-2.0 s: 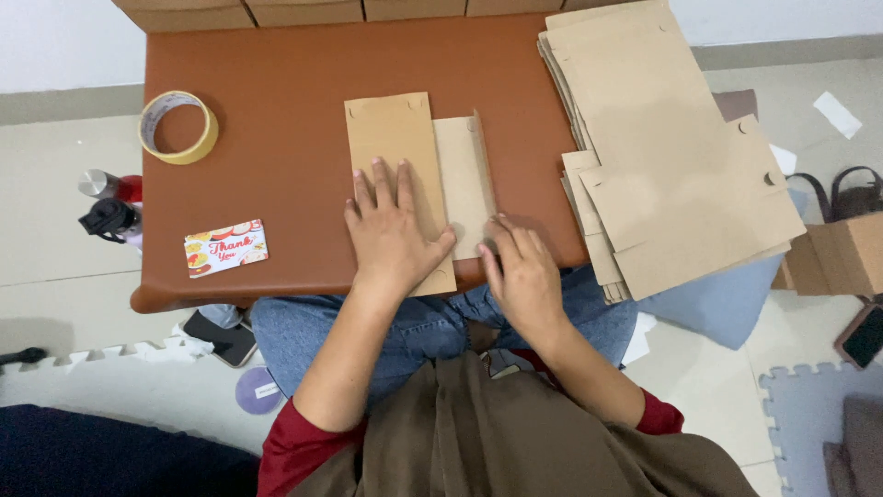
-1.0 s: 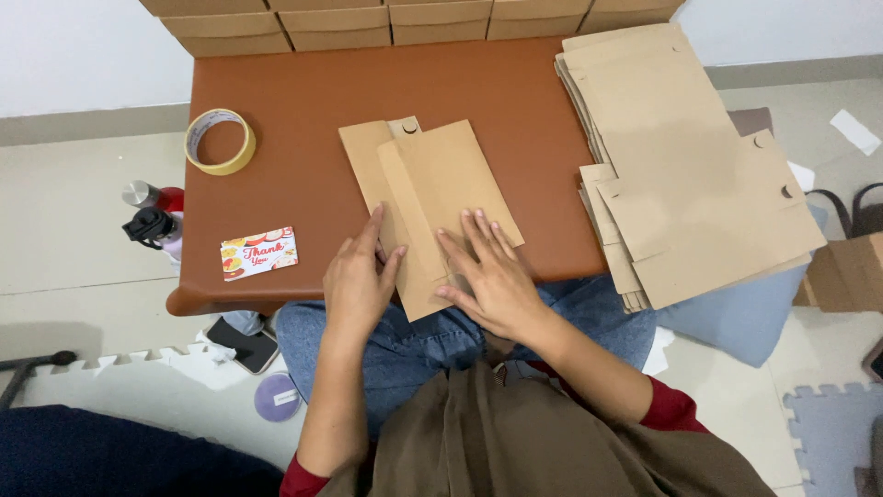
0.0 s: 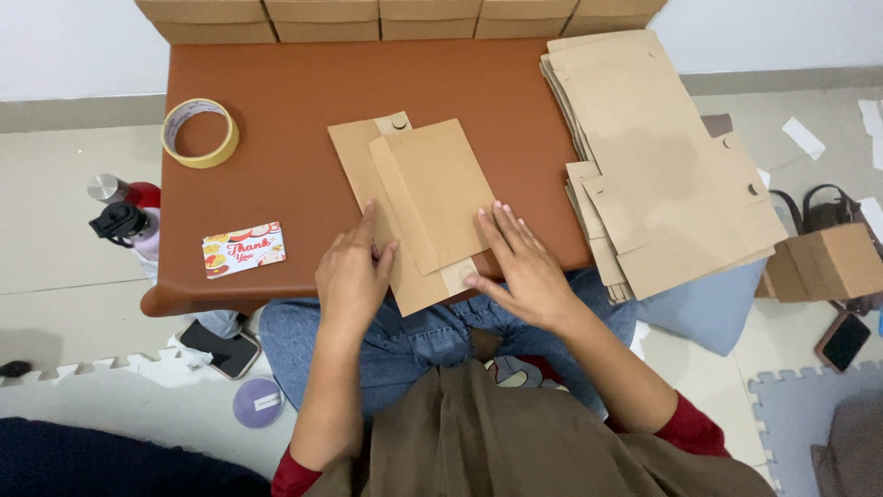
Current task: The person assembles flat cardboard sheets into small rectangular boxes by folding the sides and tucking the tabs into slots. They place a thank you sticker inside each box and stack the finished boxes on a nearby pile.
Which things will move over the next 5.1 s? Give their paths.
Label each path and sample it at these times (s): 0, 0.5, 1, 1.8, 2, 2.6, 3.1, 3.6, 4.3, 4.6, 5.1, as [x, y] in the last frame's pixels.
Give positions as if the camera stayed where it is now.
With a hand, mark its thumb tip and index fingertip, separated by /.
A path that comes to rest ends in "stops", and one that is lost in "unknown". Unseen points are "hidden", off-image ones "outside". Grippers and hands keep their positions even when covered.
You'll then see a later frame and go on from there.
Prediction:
brown cardboard box blank with lid: [414, 207] [435, 176] [453, 120] [448, 151] [450, 153] [441, 155] [443, 150] [446, 142] [443, 133] [442, 133] [441, 193]
left hand: [391, 248]/[368, 209] [460, 280]/[449, 224] [413, 207]/[396, 138] [472, 280]/[471, 248] [465, 275]/[454, 227] [395, 268]/[353, 244] [435, 271]/[424, 239] [436, 246]/[349, 198] [438, 242]/[419, 186] [434, 238]/[413, 140] [450, 258]/[419, 205]
right hand: [466, 280]/[483, 212] [527, 130]/[525, 131] [531, 128]/[525, 111] [534, 255]/[522, 241] [491, 277]/[482, 245] [486, 249]/[473, 221] [482, 248]/[473, 225] [486, 246]/[531, 194] [484, 240]/[486, 191] [470, 187]/[474, 149] [469, 229]/[467, 196]

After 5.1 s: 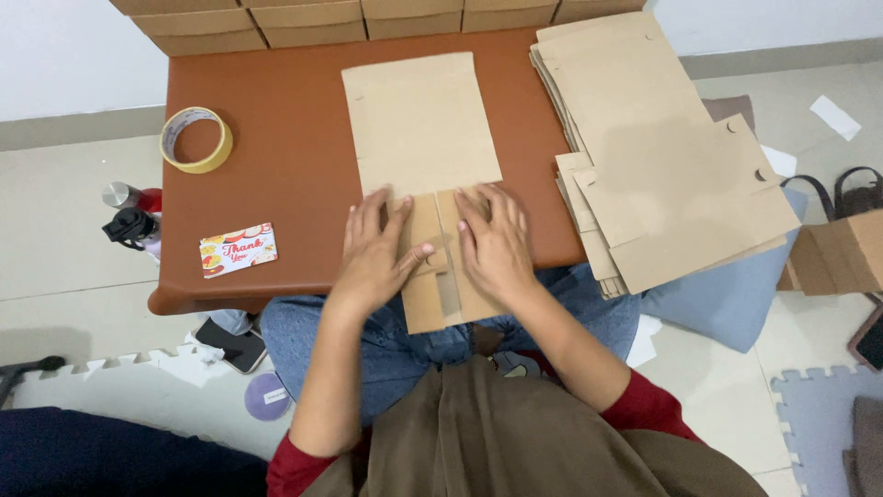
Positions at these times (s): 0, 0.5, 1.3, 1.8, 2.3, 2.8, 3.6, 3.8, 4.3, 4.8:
brown cardboard box blank with lid: [430, 186] [433, 186] [436, 180] [431, 179] [434, 187] [439, 198] [362, 165] [362, 165] [389, 172] [371, 171]
left hand: [437, 252]/[408, 198] [434, 232]/[409, 191] [403, 166]/[368, 122] [420, 132]/[384, 103] [393, 102]/[392, 88] [364, 83]/[373, 64] [208, 202]/[191, 165] [367, 213]/[368, 175] [459, 241]/[463, 244] [468, 242]/[464, 251]
right hand: [459, 223]/[458, 189] [456, 221]/[458, 183] [472, 162]/[479, 122] [436, 130]/[457, 96] [427, 115]/[453, 76] [475, 104]/[466, 65] [451, 103]/[449, 70] [517, 219]/[520, 187] [518, 231]/[521, 228] [477, 221]/[483, 225]

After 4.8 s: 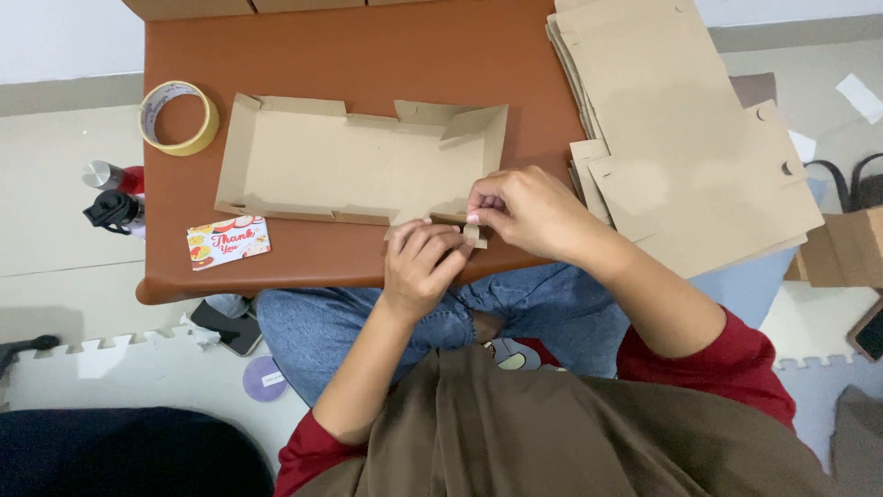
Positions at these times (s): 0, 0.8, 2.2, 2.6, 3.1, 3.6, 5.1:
brown cardboard box blank with lid: [366, 163] [360, 162] [428, 139] [416, 139] [429, 131] [433, 130] [432, 144]
left hand: [473, 241]/[468, 250] [470, 240]/[465, 251] [379, 243]/[391, 243] [416, 265]/[412, 263] [416, 254]/[419, 251] [412, 251]/[422, 243] [417, 225]/[417, 210]
right hand: [482, 218]/[489, 222] [476, 219]/[479, 225] [519, 201]/[506, 201] [443, 238]/[440, 224] [439, 245]/[436, 247] [444, 246]/[449, 259] [491, 199]/[486, 177]

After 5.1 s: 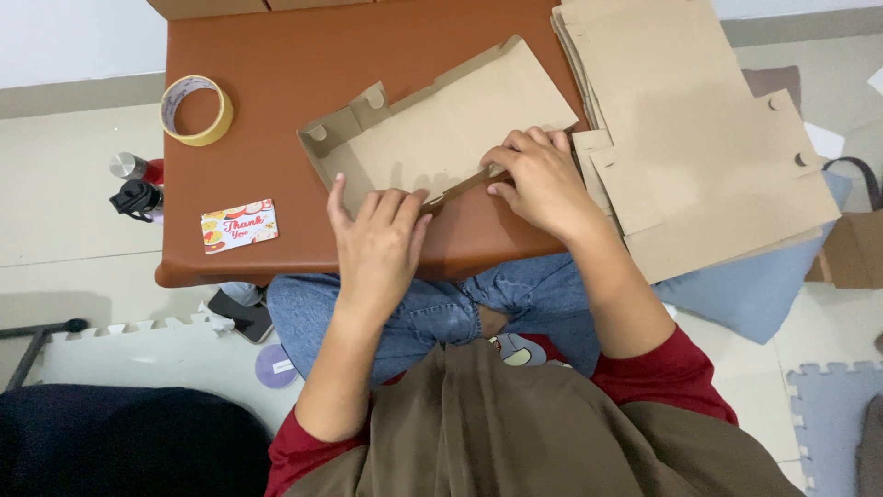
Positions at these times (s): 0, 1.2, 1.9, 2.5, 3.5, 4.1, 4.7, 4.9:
brown cardboard box blank with lid: [435, 135] [412, 138] [418, 140] [404, 139] [412, 137] [432, 122] stops
left hand: [419, 213]/[419, 198] [427, 217]/[430, 226] [422, 216]/[422, 229] [423, 211]/[418, 219] [419, 206]/[412, 201] [337, 196]/[352, 158] [424, 178]/[422, 175] [441, 183]/[438, 187]
right hand: [493, 191]/[489, 169] [439, 194]/[443, 195] [438, 194]/[442, 202] [429, 190]/[433, 196] [441, 207]/[428, 193] [473, 135]/[468, 127] [478, 192]/[466, 195] [468, 200]/[465, 204]

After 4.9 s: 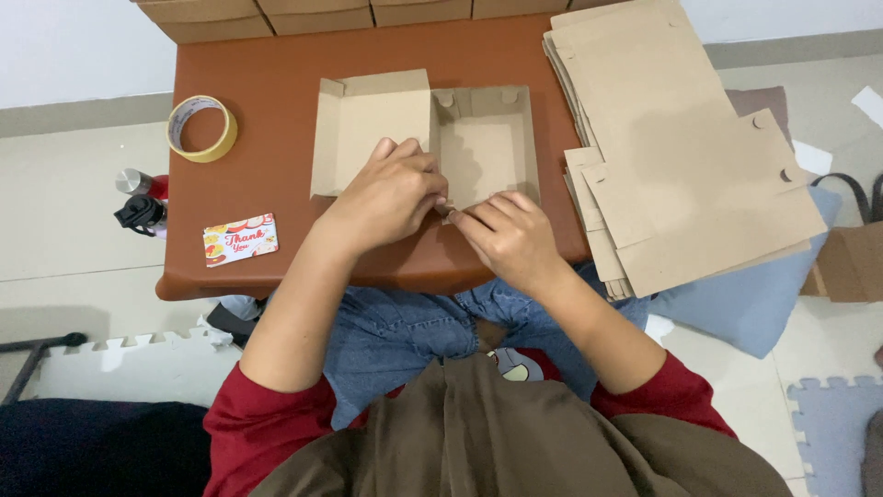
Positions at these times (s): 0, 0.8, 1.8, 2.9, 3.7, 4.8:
brown cardboard box blank with lid: [428, 141] [437, 143] [447, 130] [438, 154] [422, 173] [431, 175]
left hand: [436, 200]/[432, 203] [457, 196]/[452, 196] [456, 182]/[459, 180] [445, 216]/[457, 199] [386, 274]/[389, 272] [405, 270]/[405, 272]
right hand: [461, 216]/[459, 220] [465, 215]/[469, 230] [472, 193]/[475, 209] [477, 218]/[476, 212] [441, 257]/[435, 237] [422, 267]/[427, 280]

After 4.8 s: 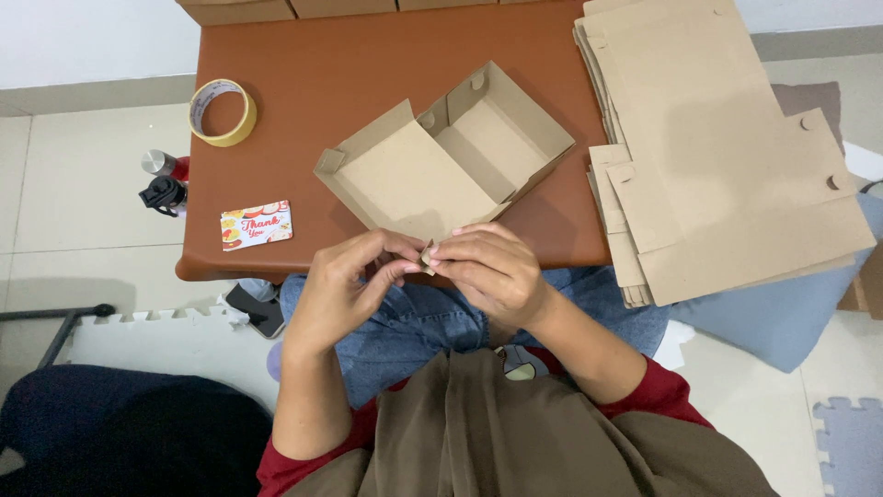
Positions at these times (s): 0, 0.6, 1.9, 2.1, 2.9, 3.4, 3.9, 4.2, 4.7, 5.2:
brown cardboard box blank with lid: [444, 163] [450, 165] [517, 165] [513, 167] [516, 159] [500, 161] [490, 125] [465, 132] [424, 127] [424, 128]
left hand: [415, 260]/[416, 262] [429, 272]/[414, 284] [541, 265]/[541, 267] [542, 265]/[539, 274] [541, 259]/[539, 261] [554, 255]/[557, 235] [396, 229]/[405, 210] [439, 235]/[439, 225] [382, 234]/[379, 216] [234, 262]/[226, 234]
right hand: [432, 258]/[437, 271] [436, 262]/[447, 267] [560, 250]/[558, 245] [558, 250]/[555, 246] [539, 271]/[546, 250] [563, 252]/[577, 252] [619, 119]/[623, 88] [469, 255]/[473, 227] [457, 230]/[466, 208] [279, 256]/[267, 238]

